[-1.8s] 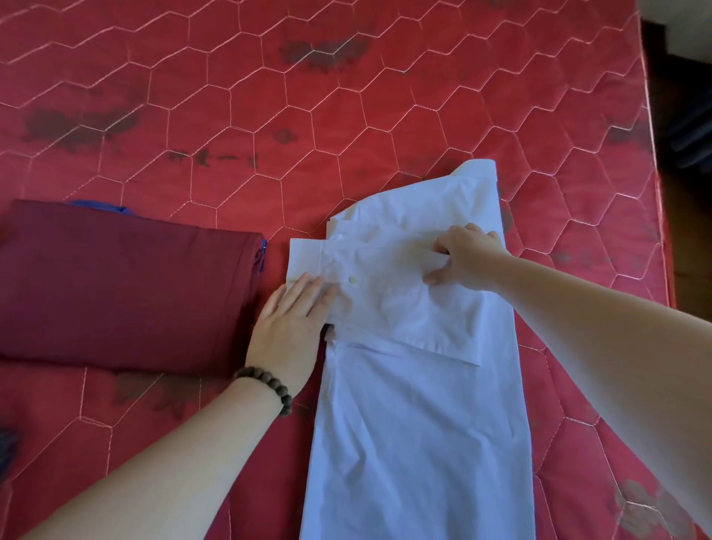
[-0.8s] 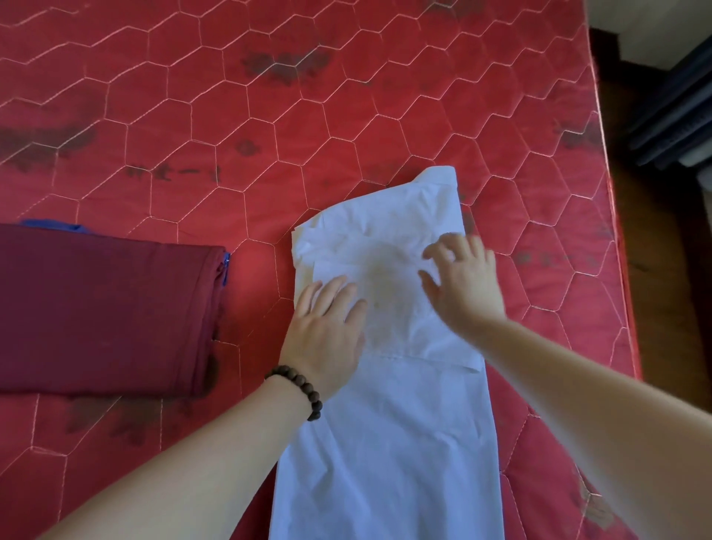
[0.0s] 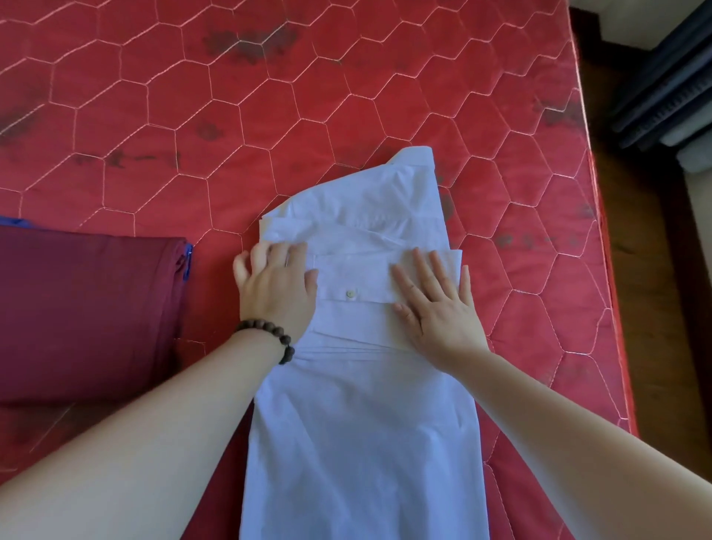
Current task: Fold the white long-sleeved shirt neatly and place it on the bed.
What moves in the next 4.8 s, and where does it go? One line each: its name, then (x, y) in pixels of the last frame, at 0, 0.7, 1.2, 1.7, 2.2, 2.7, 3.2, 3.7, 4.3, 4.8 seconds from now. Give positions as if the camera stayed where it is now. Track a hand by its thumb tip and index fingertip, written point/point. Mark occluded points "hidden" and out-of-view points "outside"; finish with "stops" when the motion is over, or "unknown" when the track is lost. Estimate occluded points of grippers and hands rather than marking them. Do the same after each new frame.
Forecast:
white long-sleeved shirt: (365, 379) (364, 377) (360, 378) (367, 406) (370, 478) (365, 500) (366, 514) (364, 405) (341, 519) outside
left hand: (311, 270)/(301, 252) (297, 289)/(279, 266) (323, 319)/(317, 282) (344, 363)/(337, 310) outside/(290, 510) outside outside (265, 477)/(277, 471) outside outside
right hand: (399, 299)/(398, 262) (389, 304)/(385, 263) (364, 306)/(375, 265) (398, 355)/(413, 310) outside/(444, 488) outside outside (462, 482)/(443, 484) outside outside

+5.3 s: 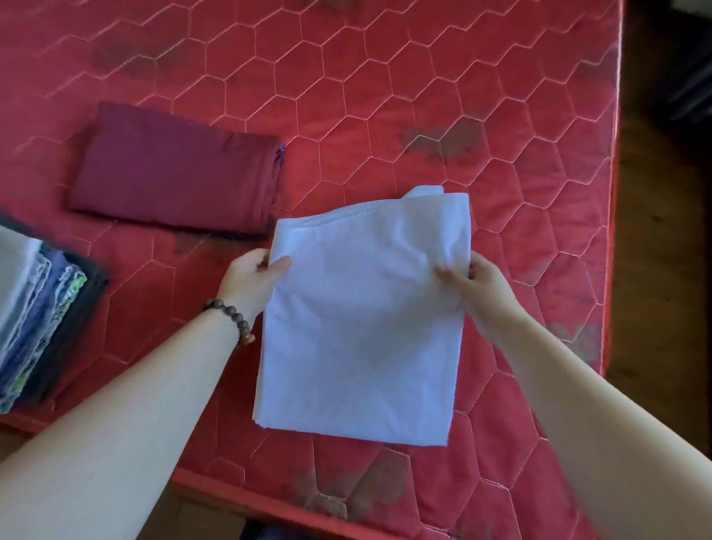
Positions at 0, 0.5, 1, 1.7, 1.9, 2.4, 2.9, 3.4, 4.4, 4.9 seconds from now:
white long-sleeved shirt: (365, 317) (364, 300) (363, 300) (368, 307) (368, 307) (365, 302) (364, 306) (368, 306) (364, 298) (365, 308)
left hand: (289, 256)/(286, 273) (288, 222)/(296, 228) (283, 224)/(273, 220) (347, 298)/(342, 261) (346, 299)/(342, 262) (345, 299)/(341, 262) (346, 298)/(341, 261) (347, 300)/(342, 261) (323, 354)/(329, 314) (356, 400)/(347, 347)
right hand: (434, 268)/(434, 261) (438, 243)/(440, 248) (436, 233)/(451, 232) (456, 194)/(469, 186) (429, 186)/(434, 197) (422, 190)/(417, 171) (426, 189)/(432, 173) (377, 249)/(376, 220) (335, 366)/(345, 328) (418, 372)/(416, 334)

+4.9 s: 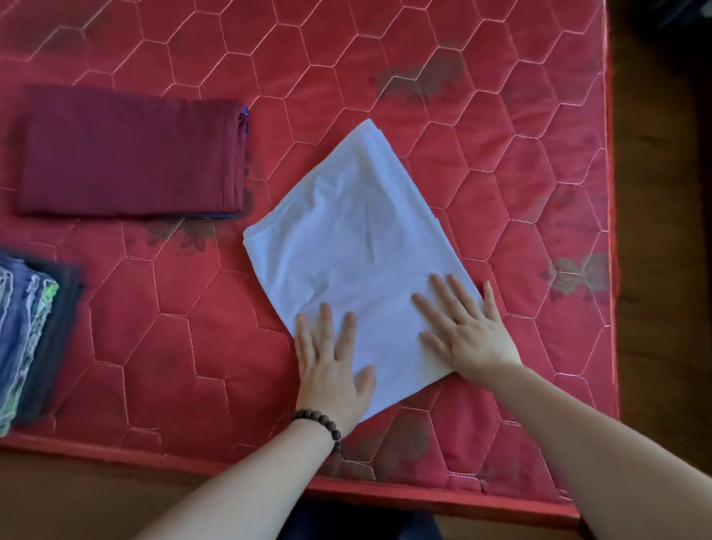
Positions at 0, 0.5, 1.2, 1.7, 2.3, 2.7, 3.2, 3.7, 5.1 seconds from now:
white long-sleeved shirt: (362, 273) (377, 299) (400, 259) (528, 84) (401, 282) (381, 308) (385, 314) (379, 282) (382, 273)
left hand: (367, 368)/(349, 316) (410, 228)/(451, 198) (398, 171)/(392, 151) (383, 55)/(420, 63) (302, 263)/(319, 265) (266, 255)/(292, 234) (289, 237)/(283, 251) (353, 224)/(348, 193) (344, 330)/(345, 290)
right hand: (426, 330)/(419, 291) (441, 291)/(479, 259) (482, 222)/(507, 226) (573, 207)/(572, 144) (396, 420)/(383, 383) (299, 369)/(328, 359) (415, 230)/(435, 221) (385, 236)/(384, 209) (421, 332)/(421, 293)

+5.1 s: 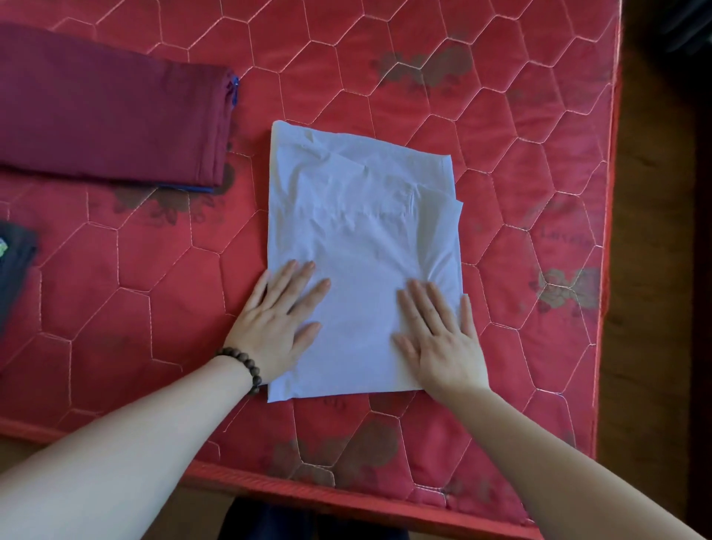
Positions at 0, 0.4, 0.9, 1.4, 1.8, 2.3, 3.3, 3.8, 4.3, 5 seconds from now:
white long-sleeved shirt: (365, 267) (366, 266) (366, 222) (369, 234) (364, 238) (357, 241) (358, 243) (360, 241) (363, 240) (345, 237)
left hand: (317, 323)/(323, 281) (227, 287)/(280, 258) (292, 245)/(295, 244) (283, 226)/(267, 248) (276, 199)/(272, 224) (264, 219)/(260, 238) (330, 223)/(324, 186) (329, 224)/(322, 180) (329, 224)/(312, 174) (272, 209)/(261, 174)
right hand: (399, 333)/(404, 292) (496, 314)/(459, 273) (443, 259)/(436, 261) (438, 239)/(433, 241) (442, 229)/(446, 244) (438, 240)/(447, 254) (377, 230)/(396, 195) (380, 222)/(393, 189) (393, 237)/(407, 200) (396, 234)/(395, 208)

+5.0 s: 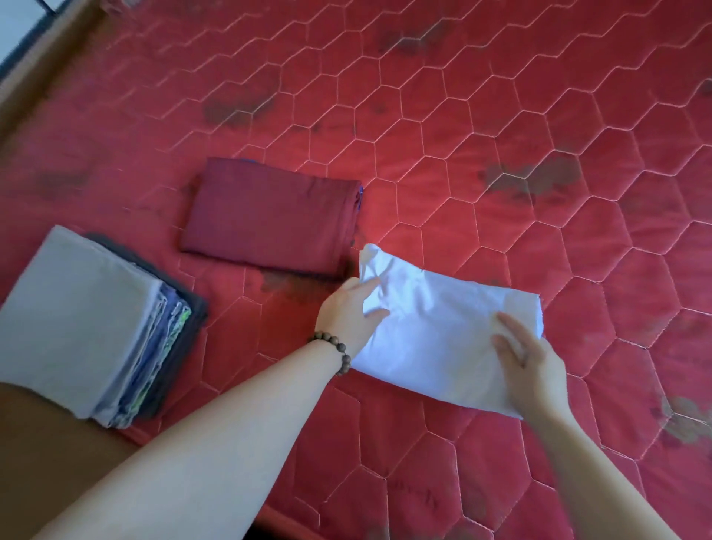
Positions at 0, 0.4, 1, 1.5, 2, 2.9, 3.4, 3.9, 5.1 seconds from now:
white long-sleeved shirt: (445, 334) (293, 230) (260, 213) (274, 218) (276, 218) (278, 241) (127, 254) (1, 301) (35, 319)
folded maroon garment: (273, 219) (273, 219) (273, 219) (273, 219) (273, 219) (335, 319) (216, 348) (68, 379) (69, 397)
left hand: (385, 306)/(378, 274) (241, 214)/(234, 185) (238, 199)/(248, 171) (251, 211)/(253, 180) (245, 201)/(243, 173) (236, 227)/(238, 191) (87, 240)/(92, 185) outside (16, 304)/(37, 281)
right hand: (497, 340)/(496, 314) (339, 223)/(340, 202) (264, 207)/(267, 177) (297, 213)/(312, 188) (315, 213)/(323, 186) (318, 241)/(326, 212) (175, 261)/(179, 209) (45, 311)/(45, 272) (60, 323)/(69, 283)

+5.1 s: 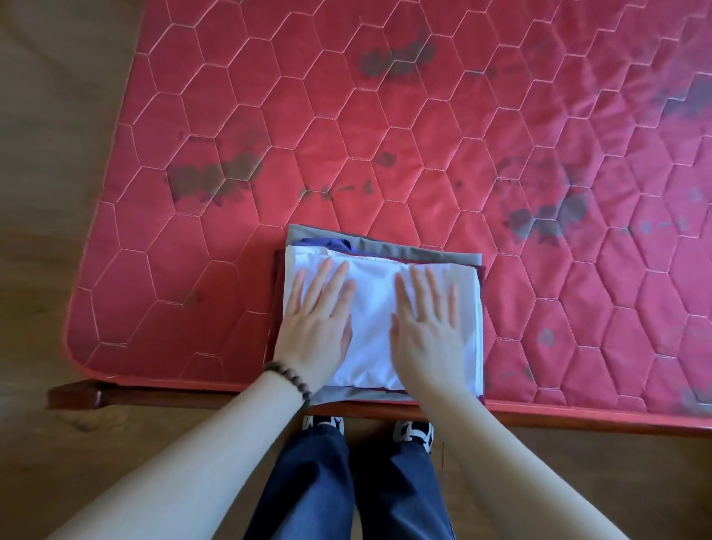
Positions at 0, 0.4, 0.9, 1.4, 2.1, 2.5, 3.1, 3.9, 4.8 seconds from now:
white long-sleeved shirt: (376, 323) (380, 322) (377, 318) (375, 321) (383, 319) (381, 322) (389, 329) hidden hidden
folded maroon garment: (277, 301) (277, 301) (277, 301) (426, 388) (439, 389) (438, 394) (443, 403) hidden hidden
stack of folded clothes with gray top: (365, 394) (365, 394) (365, 394) (349, 395) (356, 395) (356, 398) (355, 408) hidden hidden
left hand: (338, 315)/(347, 285) (339, 311)/(346, 276) (335, 303)/(339, 264) (328, 311)/(310, 261) (332, 309)/(311, 253) (330, 312)/(315, 255) (345, 332)/(324, 255) unknown
right hand: (403, 320)/(407, 275) (413, 318)/(423, 281) (424, 314)/(424, 277) (428, 317)/(442, 282) (430, 315)/(437, 277) (432, 317)/(444, 280) (445, 319)/(457, 283) unknown

